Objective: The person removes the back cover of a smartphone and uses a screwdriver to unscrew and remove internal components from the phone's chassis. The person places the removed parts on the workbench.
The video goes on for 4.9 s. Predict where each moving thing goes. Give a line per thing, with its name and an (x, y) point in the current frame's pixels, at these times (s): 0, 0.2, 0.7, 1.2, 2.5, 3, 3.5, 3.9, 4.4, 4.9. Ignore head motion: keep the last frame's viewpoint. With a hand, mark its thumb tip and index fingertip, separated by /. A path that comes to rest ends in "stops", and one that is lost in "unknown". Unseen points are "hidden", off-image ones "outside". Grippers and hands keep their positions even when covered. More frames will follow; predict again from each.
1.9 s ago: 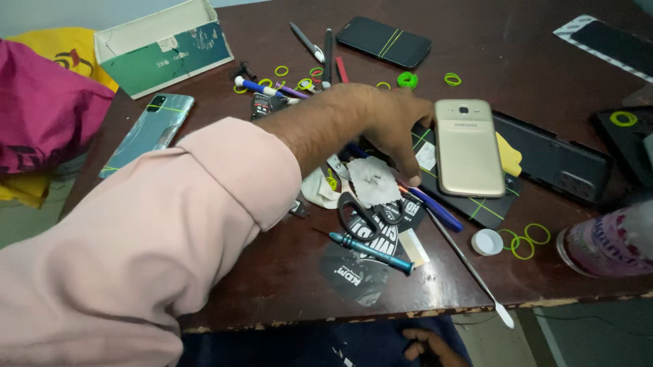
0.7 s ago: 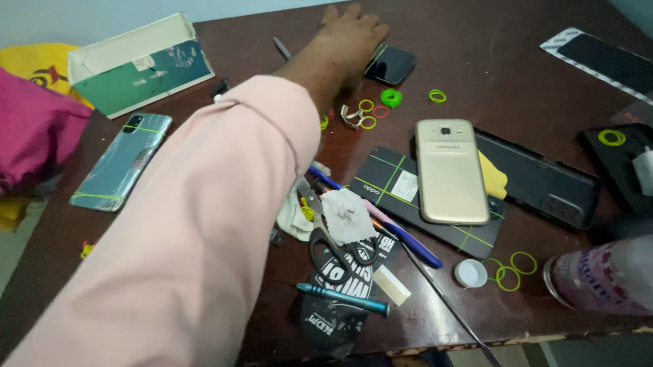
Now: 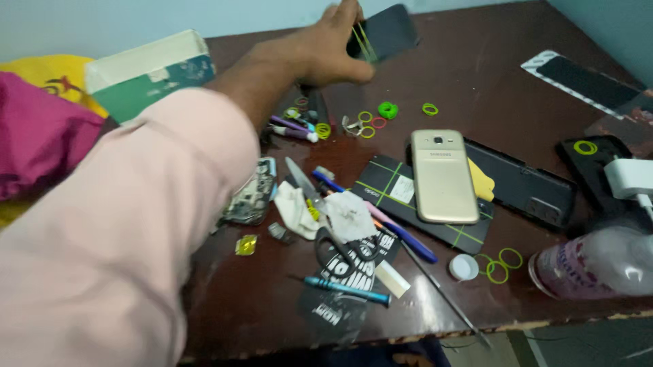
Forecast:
dark grey smartphone body (chassis): (375, 37) (345, 147) outside outside outside outside outside outside outside outside
black phone display panel: (377, 36) (355, 135) hidden hidden outside outside outside outside outside outside
yellow-green rubber band: (364, 41) (364, 128) outside outside outside outside outside outside outside outside
left hand: (366, 77)/(357, 24) (343, 143)/(376, 138) outside outside outside outside outside outside outside outside
right hand: outside/(401, 349) outside/(397, 358) outside outside outside outside outside outside outside outside

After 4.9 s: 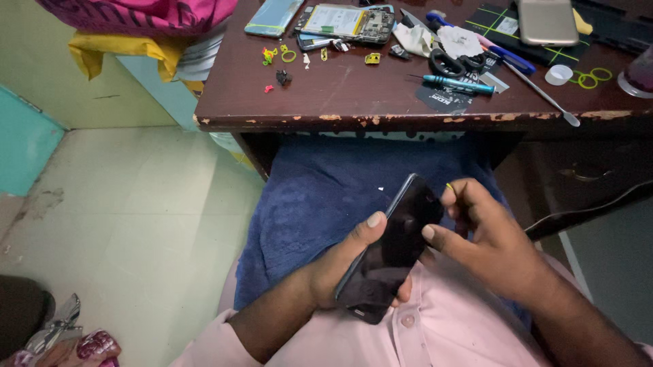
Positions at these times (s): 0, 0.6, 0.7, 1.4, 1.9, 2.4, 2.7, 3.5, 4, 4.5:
dark grey smartphone body (chassis): (390, 250) (386, 253) (385, 254) (377, 244) (384, 239) (384, 237) (384, 237) (384, 234) (383, 234) (388, 225)
black phone display panel: (392, 250) (388, 253) (387, 254) (393, 254) (407, 70) (352, 80) (342, 88) (324, 80) (297, 74) (295, 69)
yellow-green rubber band: (450, 188) (456, 198) (459, 195) (463, 193) hidden hidden hidden (364, 59) (334, 58) hidden
teal precision screwdriver: (459, 84) (459, 84) (459, 84) (459, 84) hidden hidden hidden (458, 92) (444, 79) (444, 79)
left hand: (372, 209)/(423, 248) (369, 203)/(420, 228) (368, 204)/(416, 227) (362, 200)/(407, 218) (356, 193)/(421, 212) (358, 192)/(416, 207) (358, 192)/(419, 205) (356, 191)/(419, 206) (358, 190)/(418, 202) (376, 216)/(403, 199)
right hand: (428, 236)/(443, 209) (434, 235)/(454, 221) (435, 235)/(453, 217) (448, 237)/(444, 203) (451, 102)/(451, 114) (390, 74)/(398, 82) (380, 81)/(383, 72) (360, 92)/(362, 69) (329, 86)/(334, 62) (383, 87)/(385, 74)

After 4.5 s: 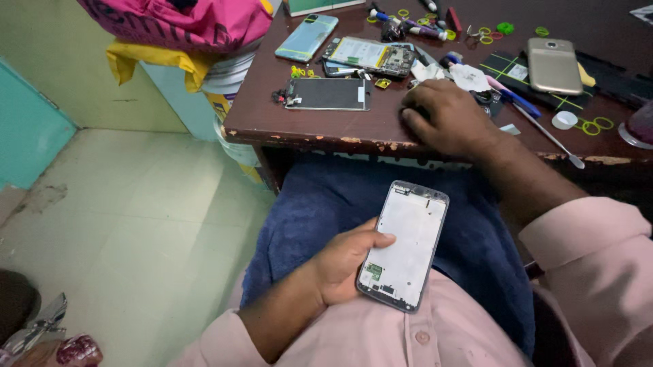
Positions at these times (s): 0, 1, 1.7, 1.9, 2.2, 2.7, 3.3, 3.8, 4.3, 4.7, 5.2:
dark grey smartphone body (chassis): (403, 246) (410, 232) (402, 232) (387, 226) (405, 172) (430, 115) (435, 118) (427, 121) (429, 117) (421, 115) (427, 130)
purple screwdriver with white cap: (428, 32) (428, 32) (428, 32) (428, 32) (428, 32) (428, 32) (428, 32) (428, 32) (540, 36) (591, 104) (572, 102)
teal precision screwdriver: (468, 114) (468, 114) (468, 114) (468, 114) (489, 107) hidden hidden hidden (507, 91) stops
left hand: (393, 236)/(418, 223) (405, 250)/(405, 204) (391, 238)/(398, 206) (382, 214)/(396, 203) (416, 206)/(392, 135) (429, 147)/(428, 79) (435, 151)/(438, 86) (403, 152)/(395, 96) (406, 147)/(393, 93) (403, 143)/(389, 92) (417, 154)/(404, 94)
right hand: (407, 116)/(410, 104) (520, 83)/(531, 77) (486, 123)/(492, 115) (488, 126)/(496, 116) (501, 116)/(508, 107) (517, 110)/(506, 95) (472, 67)/(480, 43) (448, 52)/(452, 42) (579, 7)/(557, 16) (592, 105)/(619, 65) (545, 106)/(633, 60)

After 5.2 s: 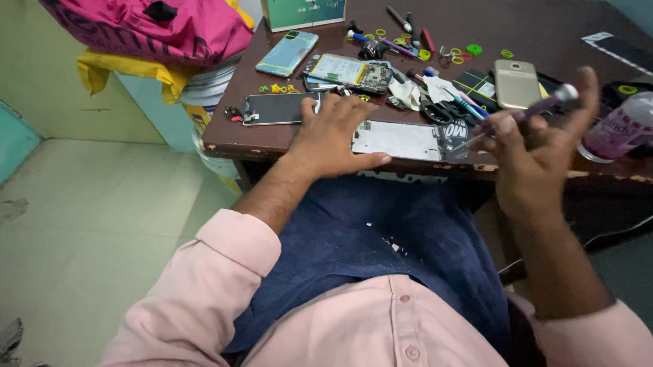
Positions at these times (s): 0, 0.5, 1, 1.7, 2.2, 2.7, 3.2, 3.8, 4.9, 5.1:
dark grey smartphone body (chassis): (398, 141) (401, 141) (403, 140) (390, 137) (391, 134) (394, 137) (389, 130) stops
purple screwdriver with white cap: (522, 116) (499, 109) (500, 112) (464, 116) (455, 119) (457, 121) (452, 116) (451, 115) (452, 117) (460, 105)
left hand: (388, 164)/(376, 107) (421, 169)/(404, 135) (420, 169)/(404, 134) (441, 171)/(401, 126) (442, 162)/(402, 117) (440, 162)/(397, 111) (439, 153)/(396, 107) (439, 154)/(397, 103) (440, 149)/(394, 110) (440, 149)/(392, 111)
right hand: (501, 119)/(574, 80) (484, 119)/(536, 88) (484, 125)/(539, 91) (464, 106)/(471, 101) (452, 106)/(450, 92) (445, 101)/(443, 80) (447, 104)/(443, 78) (446, 95)/(443, 80) (453, 96)/(448, 77) (454, 102)/(447, 78)

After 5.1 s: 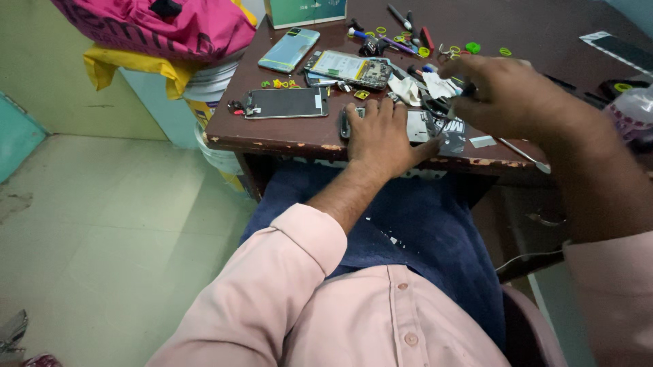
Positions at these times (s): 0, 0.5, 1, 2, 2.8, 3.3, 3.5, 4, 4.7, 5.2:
purple screwdriver with white cap: (461, 100) (460, 100) (469, 87) (523, 85) (504, 87) stops
left hand: (441, 145)/(394, 108) (435, 146)/(410, 106) (430, 140)/(435, 127) (437, 148)/(434, 130) (442, 140)/(438, 130) (440, 136)/(439, 132) (436, 140)/(440, 133) (437, 142)/(438, 135) (440, 144)/(433, 137) (436, 138)/(438, 131)
right hand: (455, 98)/(449, 75) (456, 103)/(450, 72) (456, 98)/(456, 63) (515, 93)/(567, 59) (499, 93)/(544, 56) (495, 94)/(540, 58) (494, 96)/(536, 61) stops

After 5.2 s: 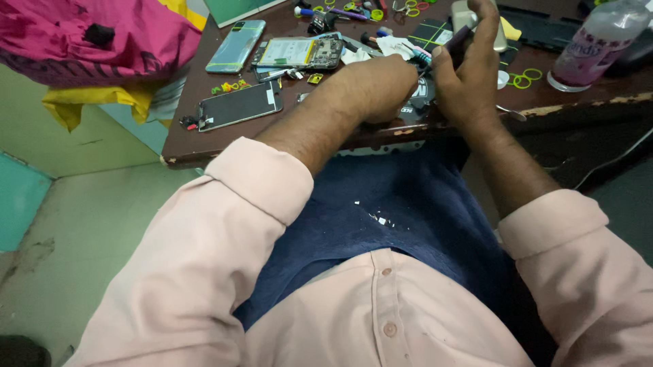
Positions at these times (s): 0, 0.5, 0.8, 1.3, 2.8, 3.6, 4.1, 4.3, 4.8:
left hand: (394, 111)/(396, 103) (398, 118)/(395, 104) (398, 116)/(394, 105) (398, 115)/(391, 106) (396, 117)/(395, 107) (396, 86)/(384, 86) (255, 80)/(251, 75) (247, 100)/(243, 94) (247, 109)/(245, 102)
right hand: (444, 56)/(479, 5) (441, 54)/(474, 8) (442, 55)/(474, 8) (443, 55)/(476, 9) (441, 58)/(473, 18) (445, 61)/(484, 12) (441, 54)/(470, 7) (444, 60)/(464, 10) (447, 55)/(466, 10)

